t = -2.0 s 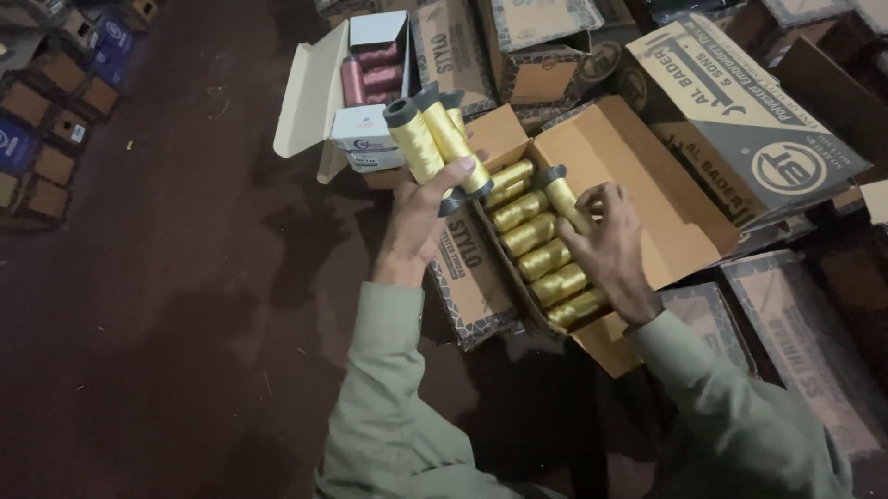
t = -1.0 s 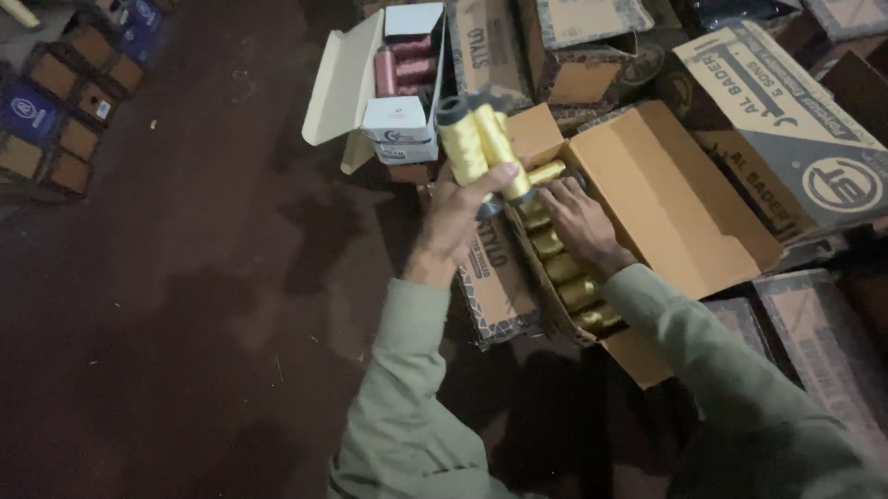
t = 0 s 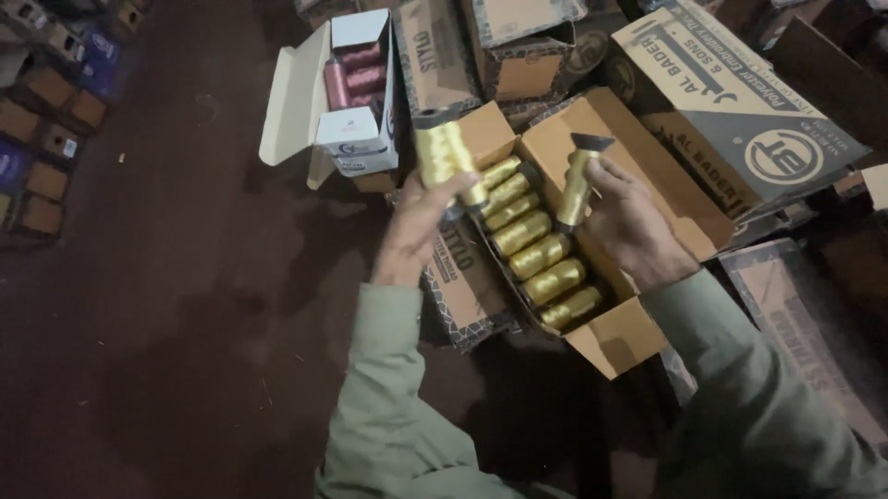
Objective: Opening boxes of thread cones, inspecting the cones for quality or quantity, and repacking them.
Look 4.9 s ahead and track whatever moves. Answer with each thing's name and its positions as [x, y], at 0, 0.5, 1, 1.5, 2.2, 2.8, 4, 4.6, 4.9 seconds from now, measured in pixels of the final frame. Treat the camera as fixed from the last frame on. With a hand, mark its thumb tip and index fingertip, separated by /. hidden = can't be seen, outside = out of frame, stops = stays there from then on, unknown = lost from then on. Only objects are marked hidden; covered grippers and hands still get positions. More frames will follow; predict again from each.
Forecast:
yellow thread cone: [579, 183] [547, 191] [516, 201] [518, 206] [521, 214] stops
yellow thread cone: [452, 161] [452, 157] [469, 172] [538, 206] [534, 248] [529, 235] [537, 242] [539, 229] [537, 228]
yellow thread cone: [430, 158] [426, 155] [451, 168] [519, 198] [468, 148] [504, 173] [499, 175] stops
left hand: [486, 173]/[460, 156] [473, 171]/[449, 159] [503, 184]/[466, 181] [554, 240]/[537, 220] [495, 164]/[472, 161] [524, 207]/[504, 189] [492, 195]/[518, 192] [540, 265]/[537, 250] [532, 260]/[531, 254]
right hand: [588, 162]/[582, 158] [526, 211]/[535, 170] [503, 235]/[503, 224] [536, 188]/[529, 178] [542, 220]/[544, 245] [556, 220]/[556, 231] [547, 234]/[555, 206] [552, 243]/[555, 230] [559, 264]/[557, 236]

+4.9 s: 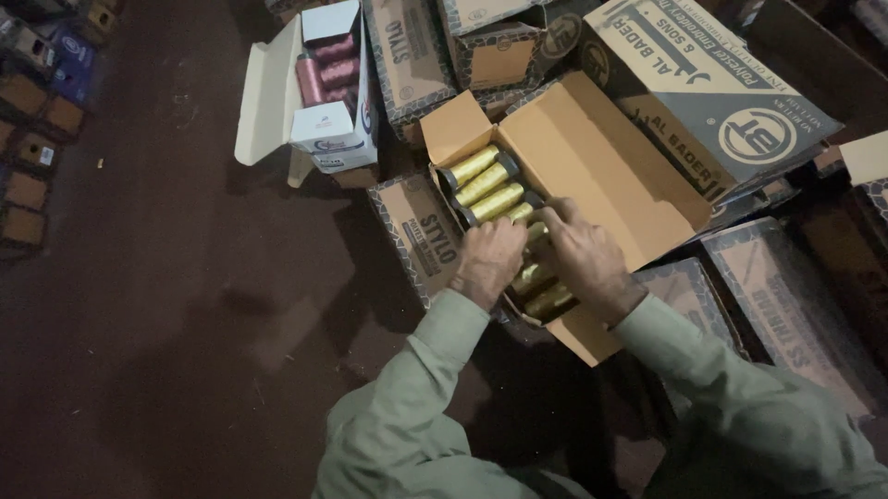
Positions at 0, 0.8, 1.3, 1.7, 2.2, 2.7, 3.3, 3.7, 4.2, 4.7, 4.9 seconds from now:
left hand: [513, 249]/[513, 242] [464, 181]/[445, 165] [440, 139]/[438, 135] [468, 166]/[465, 163] [510, 221]/[480, 170] [499, 223]/[480, 191] [448, 151]/[419, 137] [508, 173]/[474, 130] [487, 176]/[436, 143] [465, 189]/[439, 162] [463, 190]/[453, 178]
right hand: [539, 251]/[535, 223] [645, 302]/[564, 261] [641, 323]/[584, 291] [559, 288]/[549, 240] [644, 224]/[703, 192] [568, 285]/[592, 231] [544, 291]/[547, 225] [588, 244]/[566, 215] [612, 240]/[616, 214] [515, 294]/[531, 226] [514, 292]/[522, 233]

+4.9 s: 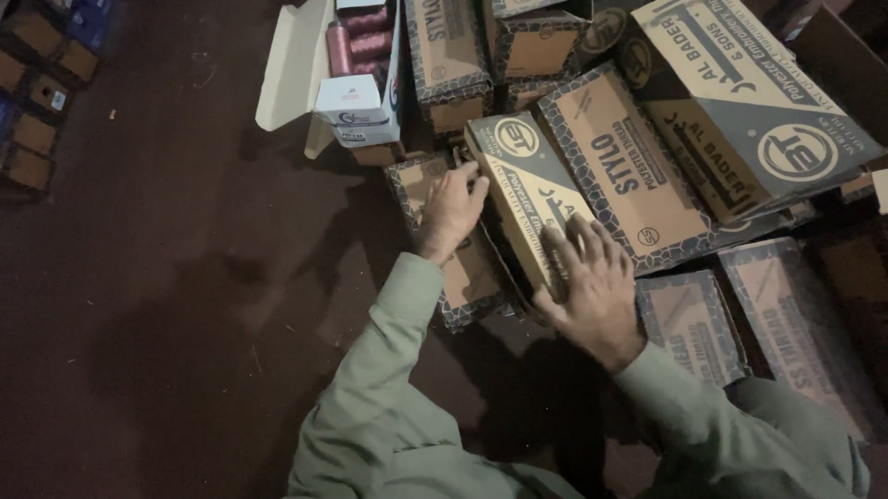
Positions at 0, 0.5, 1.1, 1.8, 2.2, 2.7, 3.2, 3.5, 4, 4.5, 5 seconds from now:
left hand: [488, 176]/[478, 163] [486, 175]/[468, 168] [464, 170]/[458, 130] [458, 165]/[455, 145] [458, 159]/[442, 144] [471, 153]/[461, 144] [459, 166]/[459, 147] [465, 166]/[464, 147] [460, 158]/[461, 150] [499, 168]/[460, 164] [491, 167]/[465, 164]
right hand: [533, 283]/[546, 225] [515, 297]/[516, 247] [527, 297]/[527, 249] [528, 308]/[522, 263] [532, 309]/[528, 262] [526, 316]/[514, 255] [523, 301]/[516, 256] [527, 304]/[514, 269] [522, 308]/[516, 259] [511, 293]/[522, 238] [526, 303]/[545, 224]

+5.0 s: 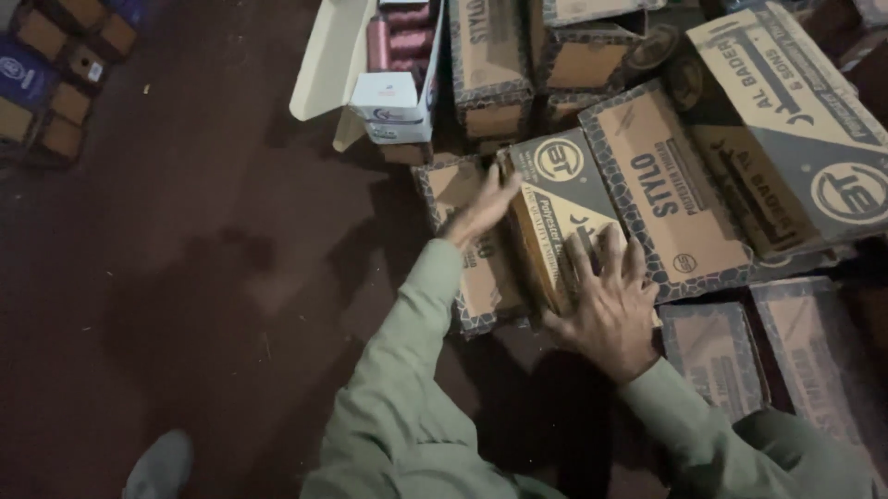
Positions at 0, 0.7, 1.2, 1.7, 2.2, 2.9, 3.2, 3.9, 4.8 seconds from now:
Stylo box of pink cones: [475, 247] [457, 250] [444, 252] [437, 256] [457, 243] [575, 256] stops
Stylo box of green cones: [665, 189] [665, 189] [665, 189] [665, 189] [665, 189] [620, 202] [654, 198] [653, 201] [710, 219]
left hand: [525, 176]/[495, 170] [551, 256]/[512, 196] [560, 256]/[517, 209] [547, 261]/[504, 207] [492, 269]/[440, 242] [576, 272]/[542, 220] [638, 252]/[603, 220] [594, 247]/[560, 210] [574, 277]/[559, 235]
right hand: [548, 318]/[576, 239] [550, 317]/[561, 245] [542, 319]/[564, 247] [547, 319]/[561, 246] [551, 311]/[562, 246] [695, 268]/[724, 249] [689, 273]/[742, 245] [723, 261]/[714, 290] [696, 350]/[656, 341]

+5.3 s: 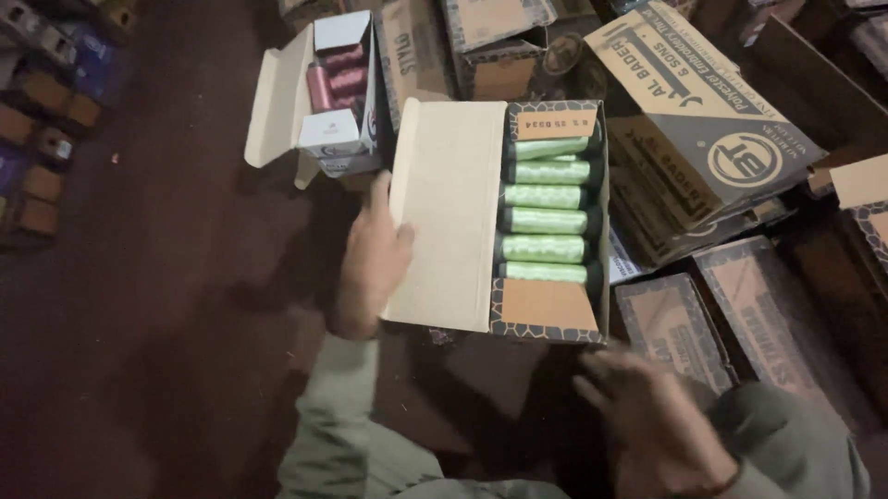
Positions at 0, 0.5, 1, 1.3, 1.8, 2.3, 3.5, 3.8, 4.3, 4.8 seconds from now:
left hand: [406, 225]/[385, 175] [576, 392]/[548, 382] [500, 348]/[519, 277] [497, 347]/[501, 289] [473, 327]/[475, 296] [501, 330]/[470, 300] [490, 347]/[490, 295] [487, 350]/[480, 302] [491, 351]/[488, 306] [492, 346]/[493, 300]
right hand: [606, 363]/[609, 353] [592, 217]/[590, 196] [587, 284]/[572, 238] [589, 229]/[573, 197] [588, 242]/[570, 205] [584, 188]/[580, 193] [582, 104]/[587, 97] [572, 145]/[574, 117] [575, 147]/[571, 109] [573, 131]/[584, 115]

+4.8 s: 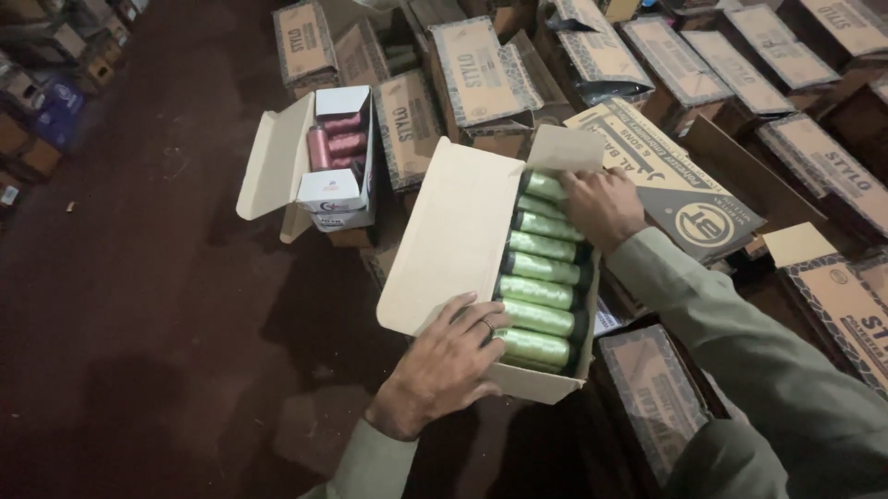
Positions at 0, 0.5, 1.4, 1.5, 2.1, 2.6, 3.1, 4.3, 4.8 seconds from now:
Stylo box of green cones: [542, 270] [543, 272] [544, 271] [544, 271] [539, 276] [546, 274] [553, 272] [560, 249] [560, 258]
left hand: [499, 395]/[500, 348] [501, 384]/[501, 349] [504, 385]/[505, 348] [506, 384]/[504, 351] [492, 409]/[498, 355] [498, 406]/[501, 367] [506, 329]/[504, 306] [544, 341]/[547, 280] [572, 381]/[580, 316]
right hand: [557, 196]/[564, 183] [538, 216]/[510, 172] [524, 232]/[524, 186] [524, 233]/[525, 186] [524, 279]/[510, 229] [534, 328]/[507, 268] [544, 298]/[518, 265] [540, 378]/[529, 354] [591, 311]/[605, 259]

